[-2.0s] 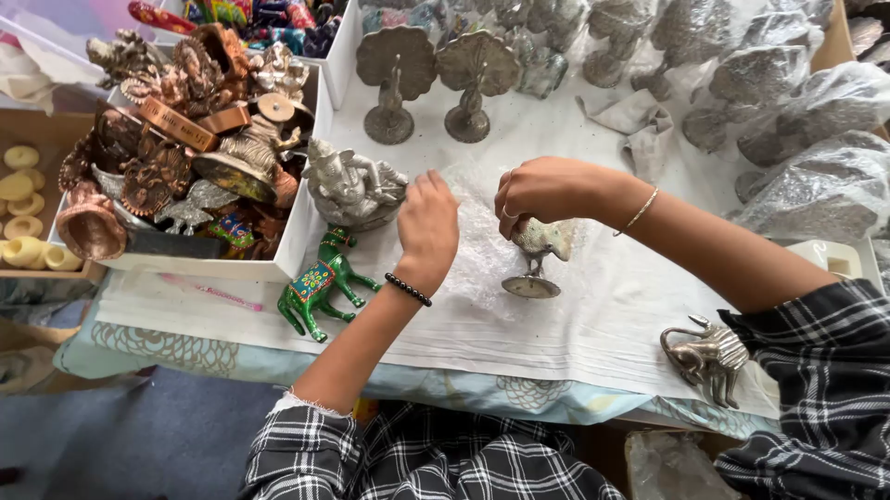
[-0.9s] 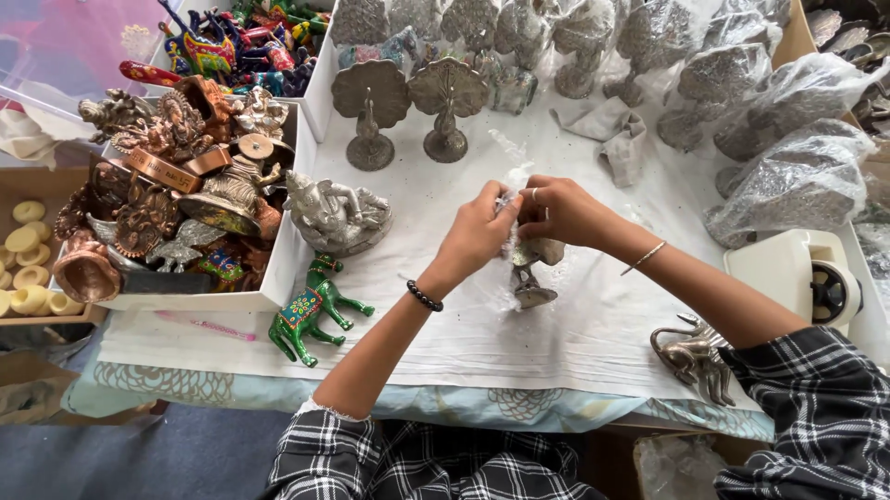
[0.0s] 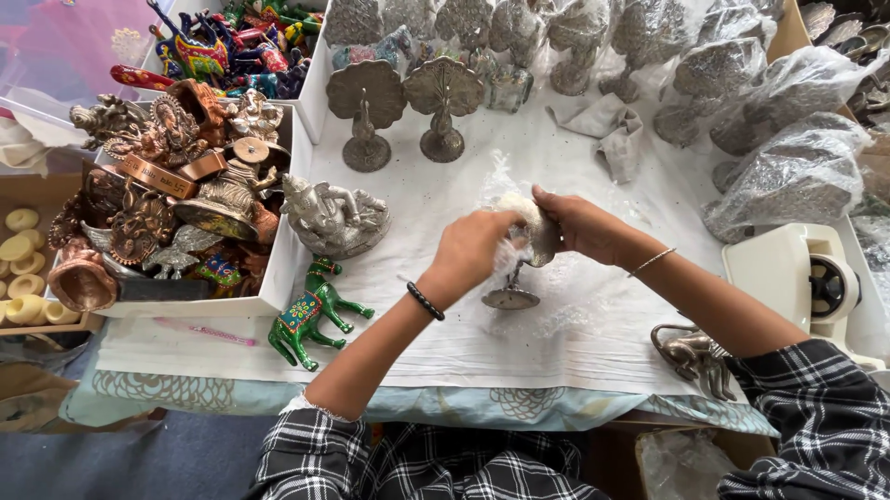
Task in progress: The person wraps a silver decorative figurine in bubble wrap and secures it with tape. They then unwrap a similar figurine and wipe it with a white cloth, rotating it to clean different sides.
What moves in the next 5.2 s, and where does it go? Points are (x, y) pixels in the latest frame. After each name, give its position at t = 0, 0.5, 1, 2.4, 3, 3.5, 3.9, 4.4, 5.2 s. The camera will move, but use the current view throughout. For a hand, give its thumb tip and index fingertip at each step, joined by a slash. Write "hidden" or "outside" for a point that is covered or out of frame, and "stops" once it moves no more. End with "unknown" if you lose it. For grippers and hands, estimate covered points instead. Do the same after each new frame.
silver peacock figurine: (521, 250) (518, 250) (511, 253) (507, 258) (506, 258) (506, 232) (524, 234) (525, 229) (517, 240)
clear bubble wrap sheet: (526, 257) (533, 262) (525, 257) (513, 251) (512, 252) (507, 225) (517, 227) (518, 218) (507, 232)
clear tape strip: hidden hidden hidden hidden hidden hidden hidden outside (676, 361)
left hand: (525, 242)/(519, 225) (523, 243)/(502, 215) (488, 253)/(500, 210) (482, 266)/(505, 182) (474, 233)/(501, 230) (504, 246)/(507, 228) (499, 248)/(520, 237) (504, 246)/(516, 241) (500, 261)/(511, 255)
right hand: (536, 189)/(523, 218) (516, 226)/(506, 214) (585, 217)/(569, 200) (510, 244)/(516, 231) (520, 265)/(508, 255) (857, 329)/(851, 313) (853, 331)/(838, 318) outside (699, 381)/(705, 370)

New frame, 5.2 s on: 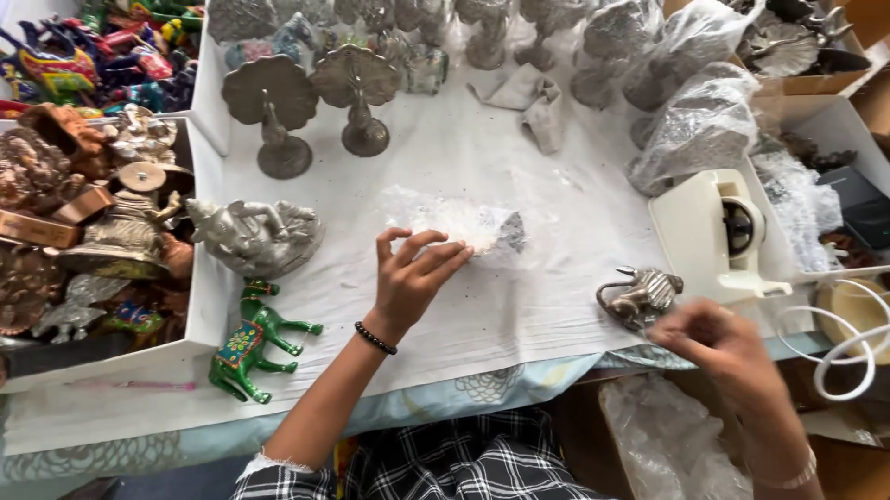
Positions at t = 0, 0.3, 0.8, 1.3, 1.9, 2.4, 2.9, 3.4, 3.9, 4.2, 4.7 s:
silver peacock figurine: (473, 233) (465, 233) (469, 230) (473, 226) (469, 228) (465, 232) (464, 230) (468, 234) (466, 229) (455, 224) (458, 220)
clear tape strip: (640, 326) (479, 262) (475, 267) (483, 270) (485, 272) (503, 251) (481, 272) (483, 263) hidden hidden hidden
left hand: (459, 257)/(469, 249) (466, 266)/(467, 258) (474, 275)/(466, 261) (467, 269)/(486, 256) (477, 268)/(469, 252) (481, 275)/(476, 256) (468, 262)/(483, 242) (465, 259)/(470, 252) (454, 253)/(459, 241) (474, 260)/(458, 241) (458, 249)/(456, 236)
right hand: (662, 343)/(666, 331) (549, 220)/(520, 232) (533, 213)/(508, 232) (540, 232)/(515, 248) (545, 245)/(525, 250) (578, 227)/(558, 228) (537, 271)/(522, 269) (504, 281)/(510, 267) (476, 251)/(497, 251) (477, 250)/(494, 251) (469, 258)/(475, 251)

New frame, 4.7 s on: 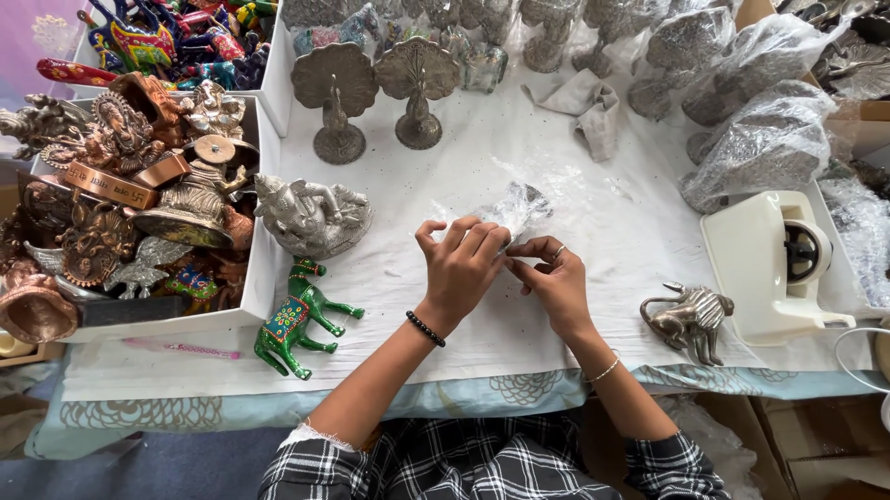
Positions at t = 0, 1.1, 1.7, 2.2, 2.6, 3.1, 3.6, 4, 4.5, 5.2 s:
silver peacock figurine: (505, 222) (540, 188) (502, 206) stops
clear bubble wrap sheet: (501, 214) (542, 172) (504, 206) (506, 199) (507, 198) (512, 196) (508, 201) (509, 206) (506, 211) (504, 200)
left hand: (503, 250)/(504, 237) (445, 233)/(412, 168) (462, 206)/(453, 182) (457, 136)/(468, 149) (456, 158)/(461, 147) (477, 186)/(482, 175) (477, 154)/(461, 147) (467, 162)/(487, 140) (461, 165)/(477, 165) (461, 157)/(472, 166)
right hand: (512, 261)/(517, 254) (574, 186)/(572, 171) (533, 209)/(531, 193) (563, 146)/(562, 159) (564, 154)/(554, 152) (551, 183)/(551, 174) (556, 149)/(555, 151) (556, 163)/(550, 158) (559, 180)/(546, 169) (557, 163)/(547, 169)

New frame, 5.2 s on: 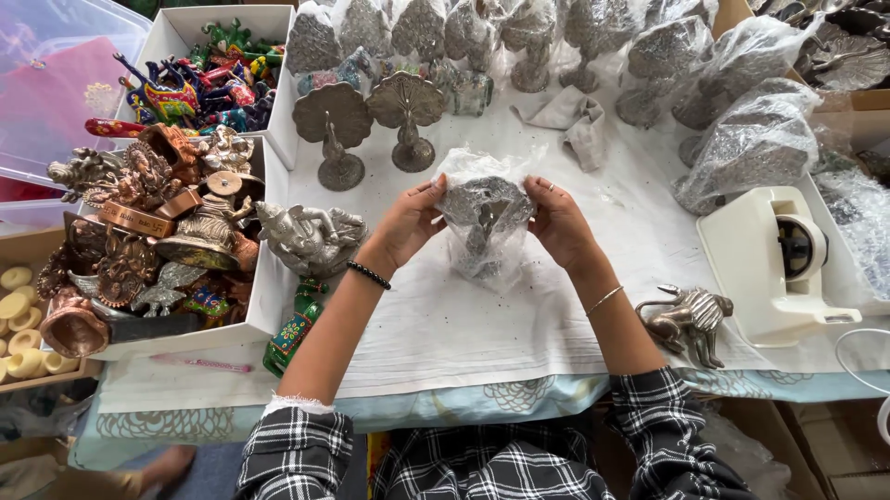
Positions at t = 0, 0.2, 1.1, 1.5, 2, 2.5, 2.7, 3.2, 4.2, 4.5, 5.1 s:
silver peacock figurine: (485, 215) (483, 216) (484, 219) (483, 214) (483, 185) stops
clear bubble wrap sheet: (485, 215) (483, 216) (484, 229) (484, 227) (482, 179) stops
left hand: (440, 178)/(452, 185) (439, 177)/(444, 171) (468, 199)/(471, 177) (455, 208)/(464, 184) (457, 212)/(468, 198) (465, 209)/(457, 182) (464, 206)/(464, 191) (499, 240)/(488, 189) (498, 242)/(505, 235) (497, 242)/(513, 212) (496, 220)/(485, 222)
right hand: (532, 177)/(524, 183) (527, 175)/(522, 177) (514, 192)/(507, 174) (513, 209)/(508, 190) (511, 193)/(512, 198) (516, 196)/(512, 176) (521, 190)/(519, 175) (523, 190)/(514, 186) (514, 238)/(503, 214) (514, 234)/(506, 214) (502, 235)/(504, 213)

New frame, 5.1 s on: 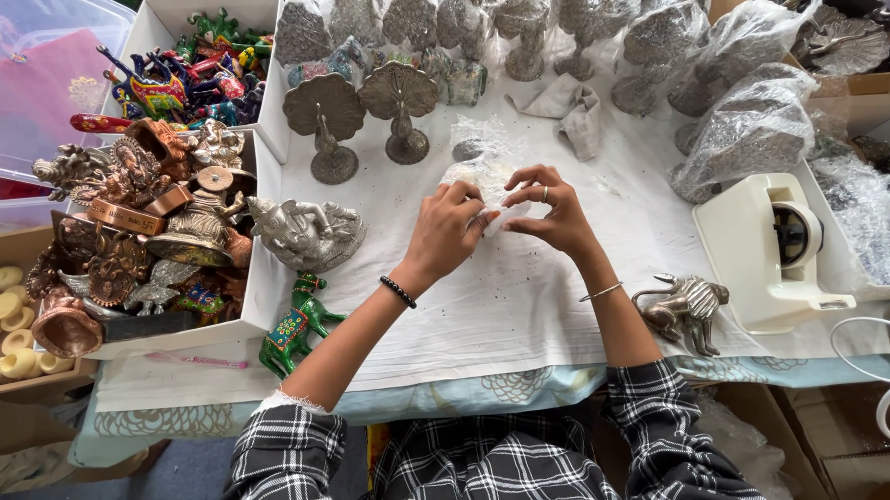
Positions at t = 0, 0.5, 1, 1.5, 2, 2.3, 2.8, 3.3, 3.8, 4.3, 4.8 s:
clear tape strip: hidden hidden hidden hidden hidden (832, 297) (754, 337) (510, 212) hidden hidden hidden
left hand: (494, 217)/(484, 219) (494, 202)/(472, 194) (494, 202)/(492, 199) (495, 200)/(494, 194) (491, 199)/(490, 195) (489, 198)/(486, 196) (488, 199)/(486, 196) (497, 203)/(497, 177) (491, 197)/(495, 174) (492, 219)/(489, 166) (463, 212)/(493, 213)
right hand: (501, 233)/(503, 210) (501, 204)/(512, 198) (574, 173)/(572, 165) (844, 281)/(834, 265) (862, 292)/(881, 278) (872, 301)/outside (792, 356)/(806, 353) (525, 221)/(535, 195) (501, 201)/(520, 161) (501, 177)/(516, 153) (504, 176)/(519, 154)

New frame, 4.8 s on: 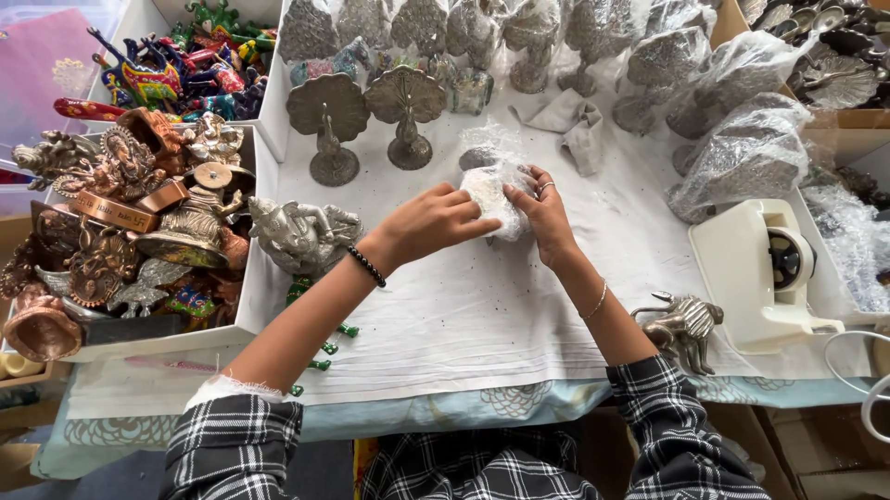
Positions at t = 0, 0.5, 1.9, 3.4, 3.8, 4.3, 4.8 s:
left hand: (468, 221)/(498, 223) (501, 211)/(500, 203) (490, 202)/(488, 197) (490, 179)/(487, 127) (482, 159)/(485, 134) (471, 162)/(477, 143) (476, 204)/(460, 176)
right hand: (508, 187)/(522, 165) (507, 186)/(517, 168) (845, 343)/(866, 325) (499, 195)/(534, 170) (515, 172)/(542, 160) (573, 162)/(539, 158) (535, 172)/(531, 160)

